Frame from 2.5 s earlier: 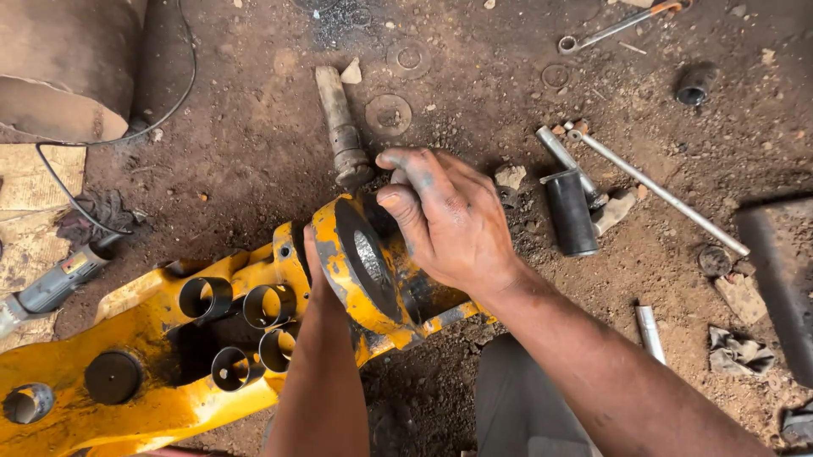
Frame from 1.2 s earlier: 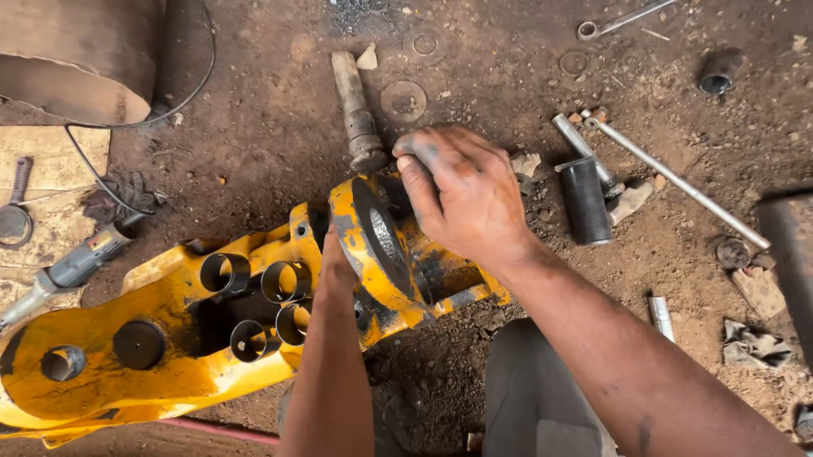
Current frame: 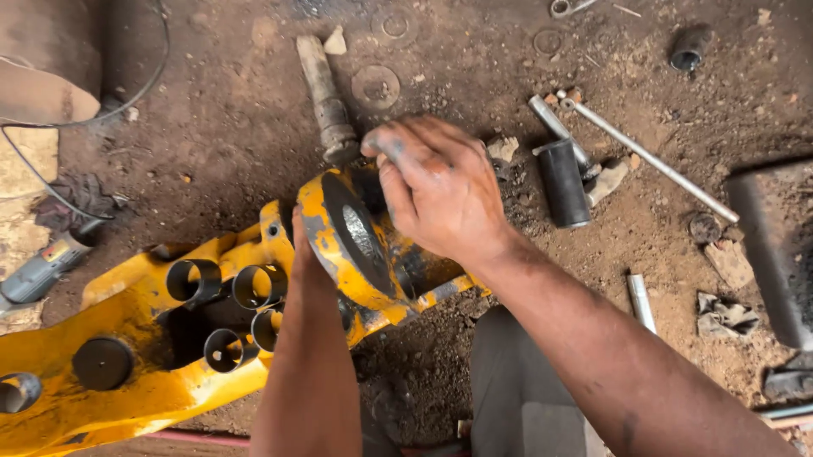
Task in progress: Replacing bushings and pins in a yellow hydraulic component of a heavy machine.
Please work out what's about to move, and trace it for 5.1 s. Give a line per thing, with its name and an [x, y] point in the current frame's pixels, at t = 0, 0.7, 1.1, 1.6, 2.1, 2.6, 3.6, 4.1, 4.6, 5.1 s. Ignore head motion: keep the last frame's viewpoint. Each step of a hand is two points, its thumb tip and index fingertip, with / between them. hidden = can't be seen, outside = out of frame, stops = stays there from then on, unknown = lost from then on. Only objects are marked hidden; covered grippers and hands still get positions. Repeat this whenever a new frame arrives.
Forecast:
yellow metal machine component: [252, 305] [248, 307] [240, 320] [245, 315] [250, 313] [251, 330] [260, 329] [259, 324] [261, 316] [259, 311]
small greasy rag wad: hidden hidden hidden hidden hidden [311, 240] [317, 308] [299, 255] [284, 208] [320, 199]
left hand: [296, 209]/[327, 189] [355, 219]/[362, 211] [359, 216]/[371, 221] [334, 214]/[347, 209] [332, 209]/[341, 201] [313, 261]/[314, 240] [48, 340]/outside [11, 300]/outside [8, 300]/outside outside
right hand: [389, 156]/[380, 147] [389, 162]/[379, 152] [388, 167]/[376, 159] [388, 169]/[378, 159] [391, 168]/[379, 156] [406, 161]/[396, 151] [340, 330]/[326, 297] [319, 199]/[324, 191] [305, 218]/[292, 197] [335, 226]/[323, 204]

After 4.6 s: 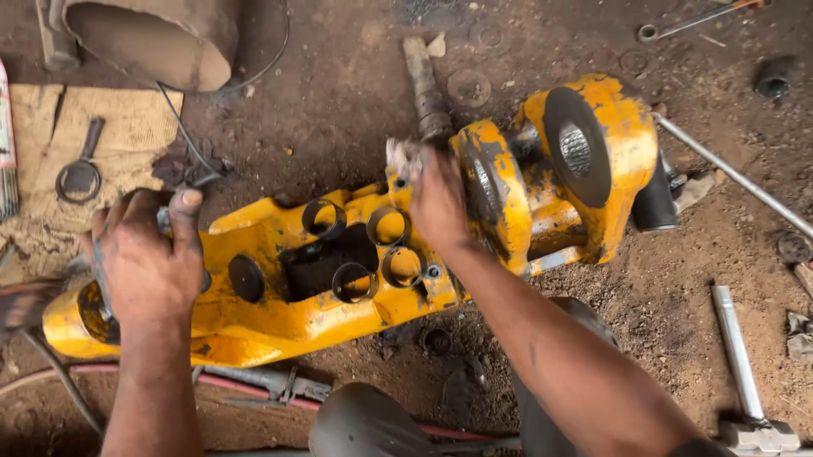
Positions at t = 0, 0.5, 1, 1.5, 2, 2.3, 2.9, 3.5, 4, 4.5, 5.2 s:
yellow metal machine component: [379, 251] [373, 249] [378, 247] [373, 253] [368, 259] [365, 257] [352, 262] [337, 266] [353, 268] [349, 260] [353, 259]
left hand: [192, 192]/[164, 203] [174, 196]/[158, 211] [180, 195]/[172, 215] [169, 195]/[170, 222] [164, 193]/[171, 220] [151, 194]/[166, 212] [159, 193]/[165, 208] [121, 200]/[158, 212] [132, 201]/[158, 213] [120, 203]/[144, 212] [126, 202]/[151, 221]
right hand: [421, 170]/[413, 149] [427, 196]/[417, 175] [424, 183]/[416, 167] [424, 178]/[427, 165] [434, 192]/[426, 176] [437, 194]/[426, 176] [444, 185]/[441, 179] [421, 163]/[426, 156] [392, 161]/[412, 167] [385, 155]/[406, 155] [418, 168]/[434, 181]

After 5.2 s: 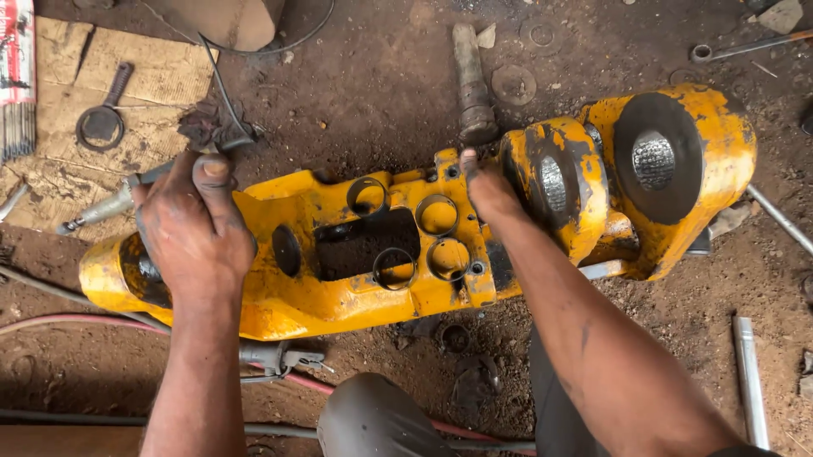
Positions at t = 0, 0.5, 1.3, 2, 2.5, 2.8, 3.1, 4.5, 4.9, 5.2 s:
yellow metal machine component: [423, 244] [423, 245] [427, 234] [427, 233] [423, 240] [421, 242] [421, 243] [427, 238] [416, 247] [409, 253]
small greasy rag wad: hidden hidden [475, 182] [479, 165] [467, 172] [471, 170] hidden hidden hidden hidden
left hand: [209, 148]/[219, 172] [210, 150]/[212, 173] [212, 154]/[204, 156] [211, 149]/[205, 153] [207, 159]/[205, 163] [201, 159]/[200, 164] [209, 154]/[203, 159] [203, 158]/[198, 163] stops
right hand: [468, 159]/[478, 174] [480, 165]/[477, 183] [495, 130]/[499, 154] [478, 182]/[473, 170] [475, 185]/[466, 167] [477, 189]/[471, 168] [460, 160]/[475, 152] [444, 151]/[459, 196] [441, 155]/[449, 182] [456, 165]/[462, 197]

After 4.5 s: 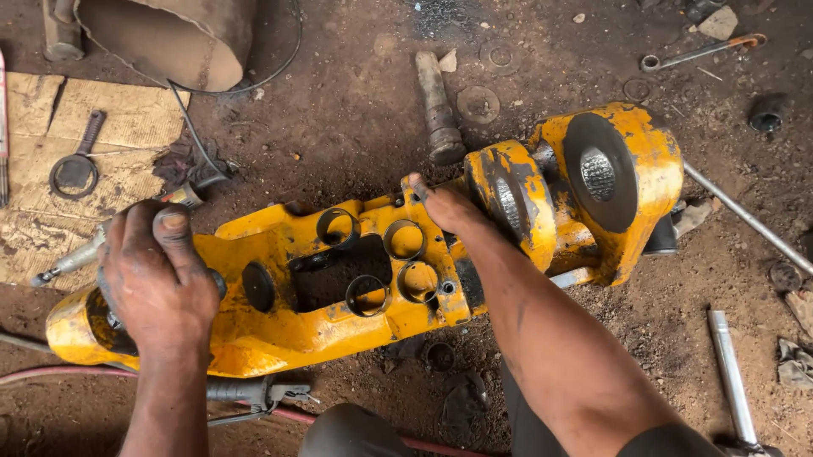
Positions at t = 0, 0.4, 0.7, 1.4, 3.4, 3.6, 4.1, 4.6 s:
yellow metal machine component: [393, 267] [382, 276] [375, 283] [392, 272] [414, 316] stops
pinkish-white cotton waste bundle: hidden hidden hidden hidden hidden [531, 449] [437, 414] [531, 375]
right hand: [414, 177]/[434, 218] [411, 182]/[424, 205] [428, 188]/[439, 219] [452, 214]/[446, 199] outside/[637, 350] outside/[468, 387] outside/[543, 403] [514, 429]/[494, 382]

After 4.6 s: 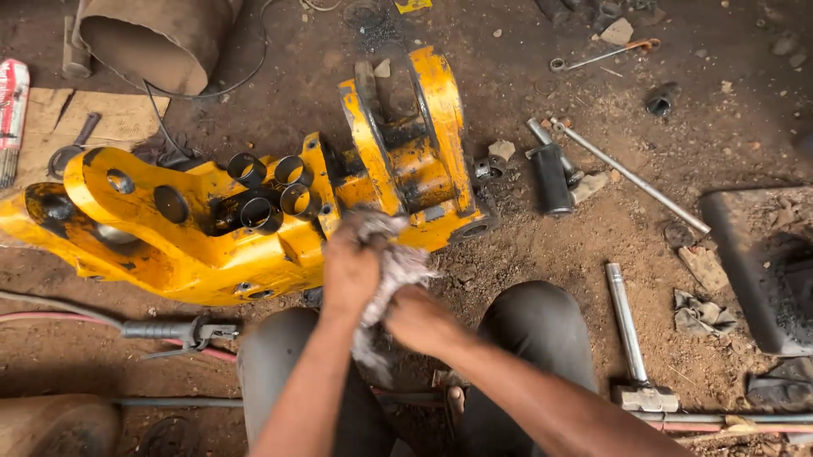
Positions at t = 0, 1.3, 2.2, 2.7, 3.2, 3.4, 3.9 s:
pinkish-white cotton waste bundle: [387, 269] [341, 287] [420, 297] [391, 307] [281, 354] [228, 386] [300, 372]
left hand: [377, 234]/[380, 218] [306, 284]/[294, 256] [423, 318]/[397, 276] [388, 301]/[371, 249] [248, 288]/[242, 281] [191, 314]/[186, 301] [223, 321]/[226, 309]
right hand: [369, 306]/[374, 288] [379, 317]/[382, 285] [422, 254]/[422, 243] [432, 285]/[420, 215] outside/[294, 415] outside/[292, 454] outside/[397, 456]

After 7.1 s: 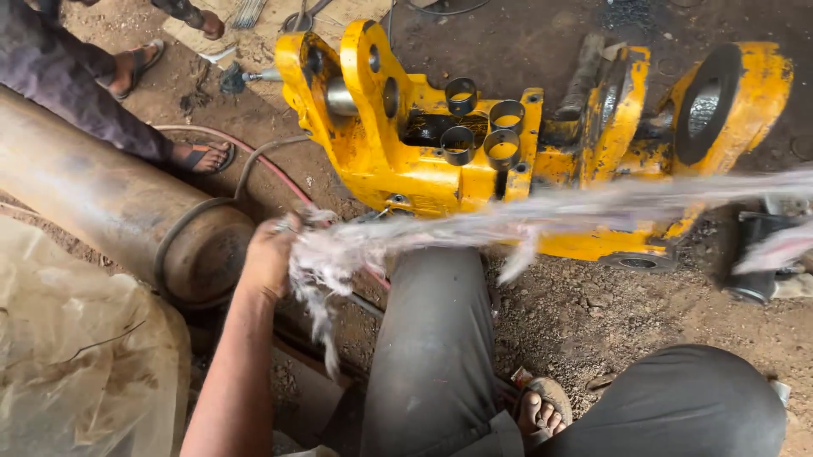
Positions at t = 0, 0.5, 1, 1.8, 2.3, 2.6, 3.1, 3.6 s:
yellow metal machine component: [489, 152] [489, 152] [489, 152] [489, 152] [464, 157] [463, 164] [463, 152] [464, 149]
pinkish-white cotton waste bundle: [470, 228] [389, 205] [154, 136] [577, 214] [543, 133] [519, 132] [512, 206] [512, 211]
left hand: [305, 235]/[309, 234] [25, 204]/[80, 173] outside [538, 282]/[540, 192] [387, 35]/outside [398, 53]/[365, 25] [401, 46]/[372, 40] [402, 40]/[378, 39]

